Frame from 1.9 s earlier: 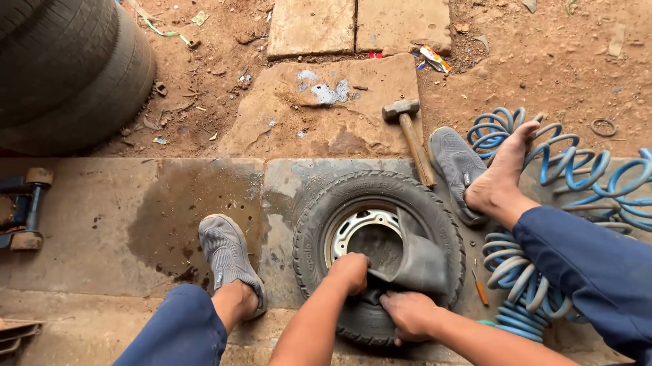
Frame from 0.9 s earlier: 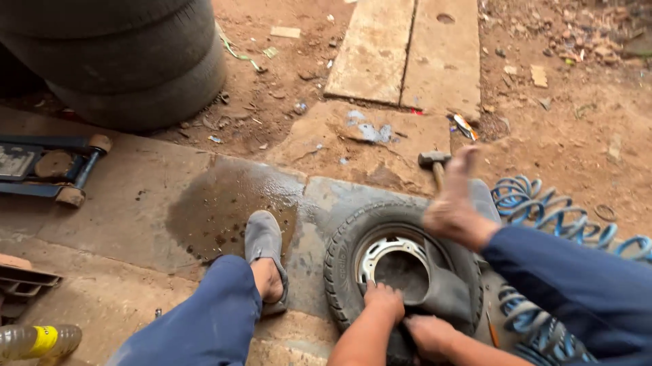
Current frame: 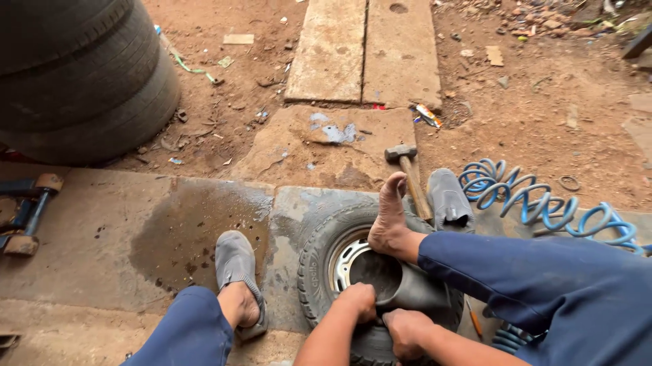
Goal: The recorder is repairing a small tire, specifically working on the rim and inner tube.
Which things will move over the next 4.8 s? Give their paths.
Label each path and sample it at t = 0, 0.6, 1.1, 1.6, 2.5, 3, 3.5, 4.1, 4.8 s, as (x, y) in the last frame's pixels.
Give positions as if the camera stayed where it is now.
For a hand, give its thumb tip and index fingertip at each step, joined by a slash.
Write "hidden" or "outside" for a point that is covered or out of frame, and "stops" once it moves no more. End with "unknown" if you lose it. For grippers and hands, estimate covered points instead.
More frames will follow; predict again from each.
small black tire with white rim: (379, 281) (378, 283) (392, 292) (392, 291) (394, 290) (390, 293) stops
dark gray rubber inner tube: (420, 291) (418, 295) (433, 291) (432, 291) (436, 290) (431, 291) stops
left hand: (371, 313)/(367, 305) (378, 330)/(368, 315) (387, 356)/(371, 332) outside/(370, 311) outside/(367, 332) (361, 342)/(360, 314) (367, 351)/(364, 329) (361, 361)/(361, 328) (372, 336)/(369, 323)
right hand: (398, 355)/(393, 332) (402, 363)/(392, 341) (398, 319)/(380, 308) (395, 318)/(382, 311) (396, 338)/(386, 334) (388, 331)/(383, 329) (367, 309)/(354, 301) (379, 310)/(349, 305) (376, 316)/(359, 285)

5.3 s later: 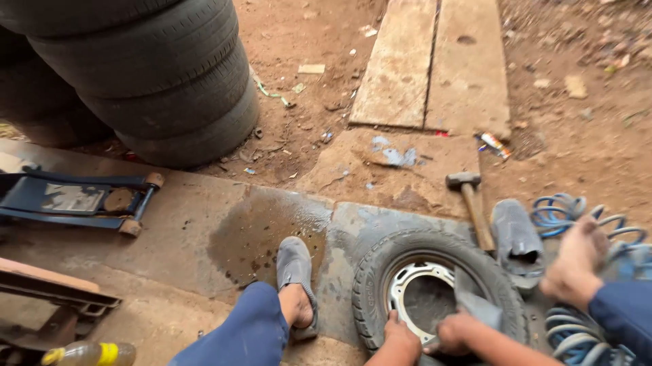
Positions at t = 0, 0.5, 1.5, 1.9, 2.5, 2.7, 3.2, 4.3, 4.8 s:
dark gray rubber inner tube: (477, 305) (473, 325) (423, 345) (422, 345) (426, 353) (411, 337) (405, 332) (404, 324) (435, 352)
left hand: (416, 352)/(411, 337) (388, 313)/(387, 304) (402, 333)/(402, 313) (410, 328)/(403, 314) (407, 346)/(402, 341) (408, 358)/(398, 362) (415, 363)/(409, 365) outside outside
right hand: (424, 349)/(441, 338) (405, 335)/(428, 336) (420, 358)/(427, 326) (421, 352)/(428, 327) (430, 351)/(430, 335) (416, 331)/(423, 325) (411, 343)/(413, 326) (414, 344)/(401, 329) (402, 319)/(396, 315)

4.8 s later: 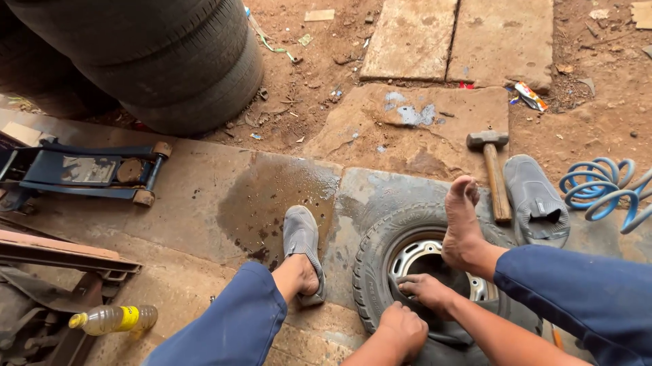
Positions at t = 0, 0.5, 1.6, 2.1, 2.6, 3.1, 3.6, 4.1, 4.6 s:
small black tire with white rim: (436, 282) (440, 288) (440, 282) (439, 283) (444, 289) (446, 293) (447, 288) (446, 291) (453, 296)
dark gray rubber inner tube: (432, 322) (440, 340) hidden hidden (441, 334) (446, 344) (471, 330) (473, 335) hidden
right hand: (400, 288)/(394, 284) (397, 307)/(402, 311) (414, 329)/(398, 321) (401, 326)/(400, 321) (447, 349)/(425, 312) (454, 352)/(445, 317) (443, 355)/(440, 341) (471, 204)/(466, 205) (484, 195)/(485, 196)

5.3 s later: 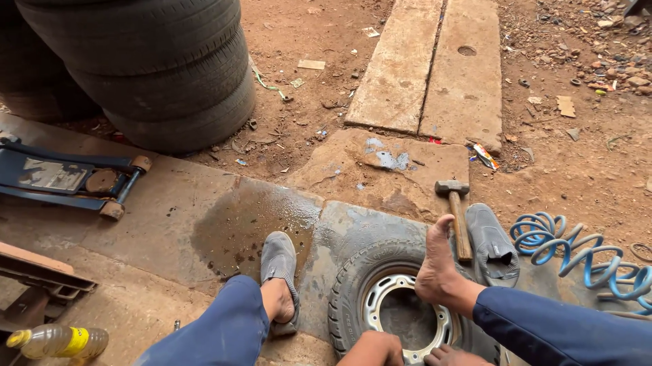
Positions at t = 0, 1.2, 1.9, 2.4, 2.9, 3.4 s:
left hand: outside/(393, 359) outside outside outside outside outside
right hand: (455, 221)/(443, 226) (455, 218)/(446, 223) (455, 218)/(447, 228) (426, 228)/(426, 231) outside/(445, 347) outside/(448, 353)

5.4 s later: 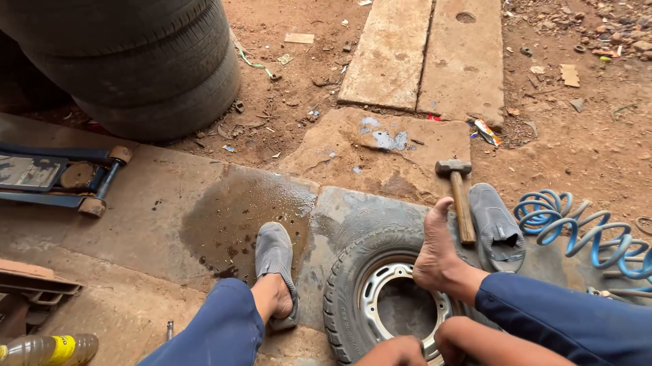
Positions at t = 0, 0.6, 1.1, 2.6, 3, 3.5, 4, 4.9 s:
small black tire with white rim: (407, 302) (403, 302) (407, 310) (419, 308) (427, 317) (422, 319) (413, 313) (419, 315)
left hand: outside/(418, 362) outside outside outside/(395, 352) outside/(403, 359) outside outside/(396, 364) outside/(393, 363)

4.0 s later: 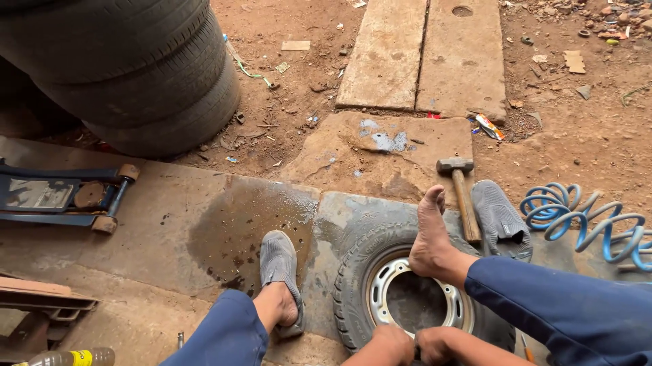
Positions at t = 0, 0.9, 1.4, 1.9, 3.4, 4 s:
left hand: (406, 356)/(405, 347) (399, 362)/(400, 346) (410, 363)/(408, 351) outside/(394, 348) outside/(393, 332) outside/(415, 343)
right hand: (430, 360)/(433, 357) outside/(414, 357) (443, 192)/(446, 198) (415, 365)/(411, 365) (475, 365)/(448, 332) outside/(446, 333)

